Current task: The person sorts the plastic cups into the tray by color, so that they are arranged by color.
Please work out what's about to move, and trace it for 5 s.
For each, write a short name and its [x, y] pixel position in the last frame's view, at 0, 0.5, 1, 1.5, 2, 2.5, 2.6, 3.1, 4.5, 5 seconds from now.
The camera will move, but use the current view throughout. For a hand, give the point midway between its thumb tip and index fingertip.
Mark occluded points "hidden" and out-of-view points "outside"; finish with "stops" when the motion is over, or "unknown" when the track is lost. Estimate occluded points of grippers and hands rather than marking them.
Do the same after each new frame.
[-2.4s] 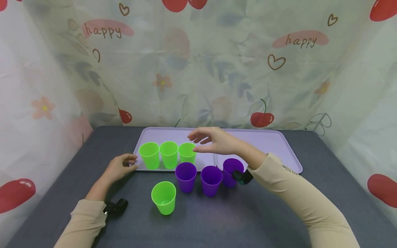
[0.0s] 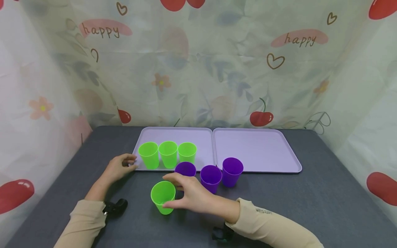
green plastic cup: [164, 197] [164, 197] [169, 194] [177, 190] [186, 181] [202, 169] [205, 167] [216, 154] [215, 144] [210, 145]
right hand: [165, 189] [165, 189] [169, 188] [177, 184] [189, 175] [204, 163] [207, 161] [218, 148] [216, 138] [211, 139]

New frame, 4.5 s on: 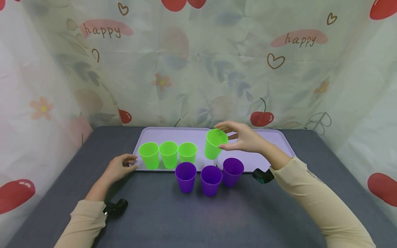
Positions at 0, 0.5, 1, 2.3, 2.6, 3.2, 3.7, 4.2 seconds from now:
green plastic cup: [215, 143] [210, 145] [209, 149] [207, 155] stops
right hand: [217, 138] [211, 138] [209, 142] [208, 143] [220, 138] [262, 145] [287, 158] [289, 165]

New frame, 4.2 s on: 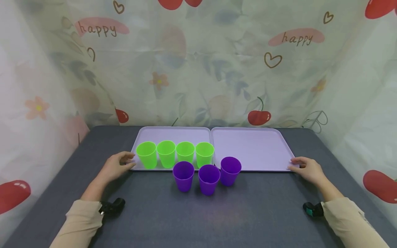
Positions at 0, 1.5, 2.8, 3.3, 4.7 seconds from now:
purple plastic cup: [184, 176] [184, 176] [181, 161] [184, 150] [214, 136]
left hand: [137, 157] [188, 169] [185, 156] [188, 145] [216, 133]

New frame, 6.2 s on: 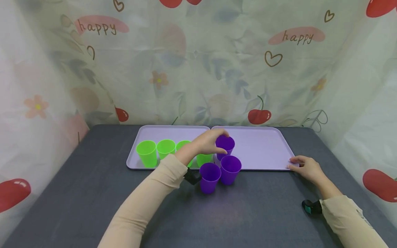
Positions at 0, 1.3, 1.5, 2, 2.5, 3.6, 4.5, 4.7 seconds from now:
purple plastic cup: [210, 178] [210, 178] [210, 178] [210, 178] [210, 178] [210, 177] [211, 166] [212, 164]
left hand: [226, 144] [222, 141] [218, 144] [211, 162] [211, 171] [212, 170] [213, 161] [213, 159]

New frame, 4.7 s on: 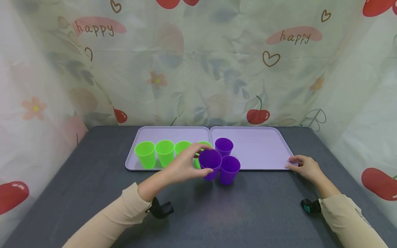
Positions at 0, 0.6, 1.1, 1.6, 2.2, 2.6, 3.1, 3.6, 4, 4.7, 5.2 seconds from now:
purple plastic cup: [210, 164] [213, 153] [220, 145] [226, 141] [234, 137] [239, 140] [243, 144] [245, 149] [244, 152] stops
left hand: [212, 159] [214, 149] [220, 142] [226, 138] [233, 134] [239, 136] [243, 141] [245, 146] [245, 147] [243, 147] [242, 144]

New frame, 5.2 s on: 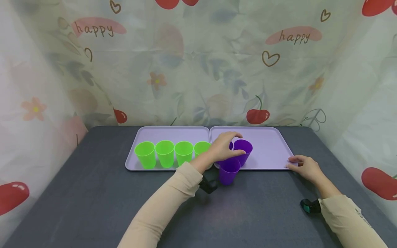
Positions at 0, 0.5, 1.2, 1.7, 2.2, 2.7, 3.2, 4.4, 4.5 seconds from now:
purple plastic cup: [229, 171] [229, 171] [229, 171] [229, 170] [229, 170] [230, 169] [232, 167] [240, 161] [242, 159]
left hand: [242, 144] [233, 151] [230, 163] [230, 164] [230, 164] [231, 162] [233, 161] [241, 155] [242, 154]

